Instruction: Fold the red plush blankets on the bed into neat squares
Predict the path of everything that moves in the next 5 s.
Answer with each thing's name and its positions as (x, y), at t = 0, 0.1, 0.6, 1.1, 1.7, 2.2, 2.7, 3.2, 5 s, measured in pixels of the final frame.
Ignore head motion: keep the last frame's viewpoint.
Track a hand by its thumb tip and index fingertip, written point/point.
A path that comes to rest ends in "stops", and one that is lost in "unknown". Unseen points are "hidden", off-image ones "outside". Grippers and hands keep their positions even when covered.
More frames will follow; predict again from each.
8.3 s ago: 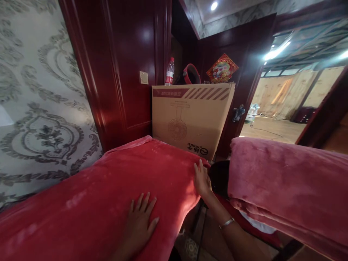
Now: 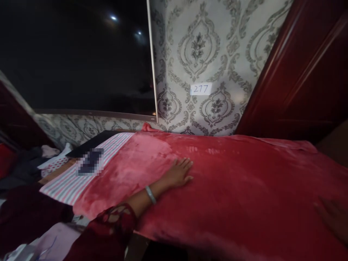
left hand: (191, 178)/(191, 164) (198, 177)/(197, 163) (131, 154)/(128, 149) (192, 167)/(192, 156) (150, 143)/(149, 139) (195, 161)/(195, 153) (193, 159)/(191, 151) (192, 156)/(191, 151) (116, 157)/(114, 161)

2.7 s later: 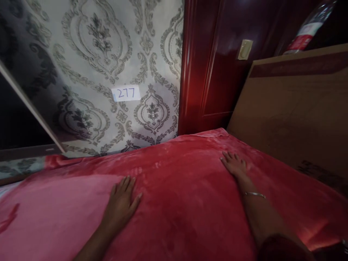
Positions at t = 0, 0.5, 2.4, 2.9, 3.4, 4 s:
red plush blanket: (163, 199) (163, 199) (171, 221) (163, 225) (160, 239) (155, 243)
left hand: (138, 194)/(134, 180) (133, 190)/(134, 181) outside outside outside outside

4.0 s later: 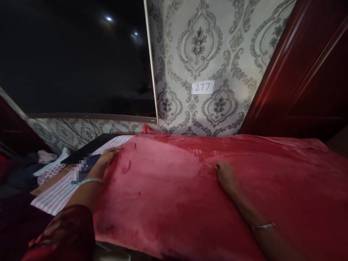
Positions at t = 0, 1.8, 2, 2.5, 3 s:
red plush blanket: (220, 190) (220, 197) (222, 196) (224, 199) (224, 197)
left hand: (122, 152)/(123, 149) (113, 141)/(112, 143) (112, 142)/(111, 143) (111, 141)/(109, 141) (104, 151)/(102, 150)
right hand: (216, 166)/(215, 170) (218, 163)/(220, 169) (222, 162)/(222, 168) (220, 172)/(224, 173) (228, 178)/(228, 184)

